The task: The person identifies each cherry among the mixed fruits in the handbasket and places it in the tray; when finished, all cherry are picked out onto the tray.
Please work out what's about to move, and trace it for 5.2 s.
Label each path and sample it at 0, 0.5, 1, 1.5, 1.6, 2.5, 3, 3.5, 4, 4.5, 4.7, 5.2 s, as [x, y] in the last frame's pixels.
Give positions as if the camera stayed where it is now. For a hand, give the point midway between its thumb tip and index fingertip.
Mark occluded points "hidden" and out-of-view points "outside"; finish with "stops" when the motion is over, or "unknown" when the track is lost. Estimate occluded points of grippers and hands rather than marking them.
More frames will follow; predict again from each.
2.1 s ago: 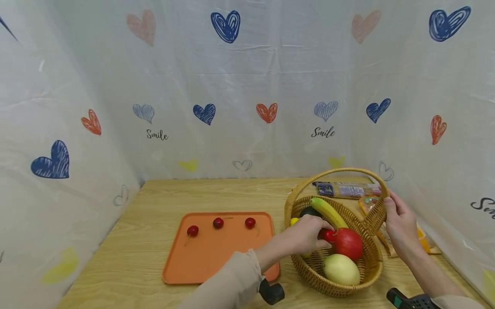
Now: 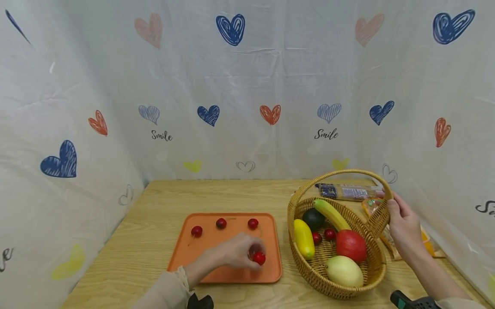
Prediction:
left hand: [260, 267] [255, 270] [254, 270] [256, 258] [258, 255] [310, 249] [336, 246] [337, 233] [330, 234] [322, 241] [324, 247] [327, 253]

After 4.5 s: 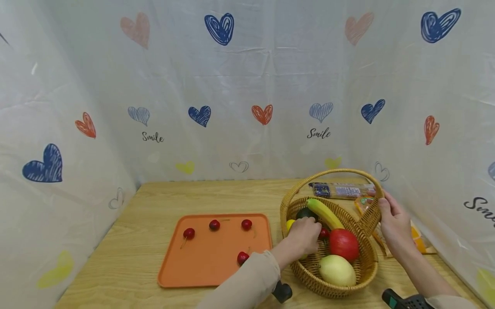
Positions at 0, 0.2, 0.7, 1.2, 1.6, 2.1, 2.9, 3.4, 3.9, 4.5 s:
dark red cherry: hidden hidden hidden [327, 234] [324, 234] [321, 241] [250, 231] [219, 237] [217, 247] [212, 255]
left hand: [315, 241] [317, 247] [320, 252] [333, 240] [332, 238] [328, 247] [257, 235] [226, 239] [222, 251] [218, 264]

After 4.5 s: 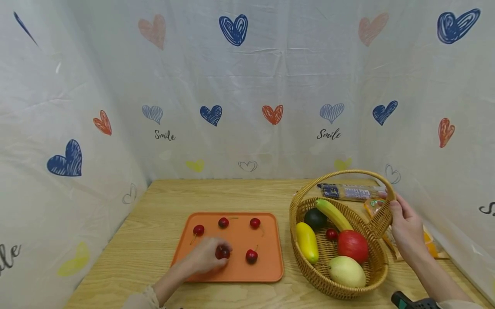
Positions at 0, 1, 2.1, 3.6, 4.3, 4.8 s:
dark red cherry: [223, 251] [226, 267] stops
left hand: [228, 261] [242, 246] [316, 243] [338, 235] [334, 243] [331, 250]

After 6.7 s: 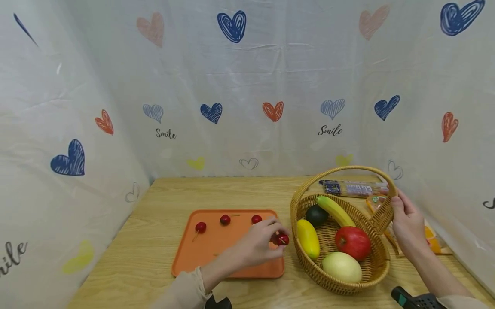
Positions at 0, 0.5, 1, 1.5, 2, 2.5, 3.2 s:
red cherry: [282, 239] [237, 233] [211, 231] [203, 245] [199, 250] [204, 252] [212, 257]
left hand: [284, 244] [239, 238] [212, 235] [204, 248] [201, 256] [205, 250] unknown

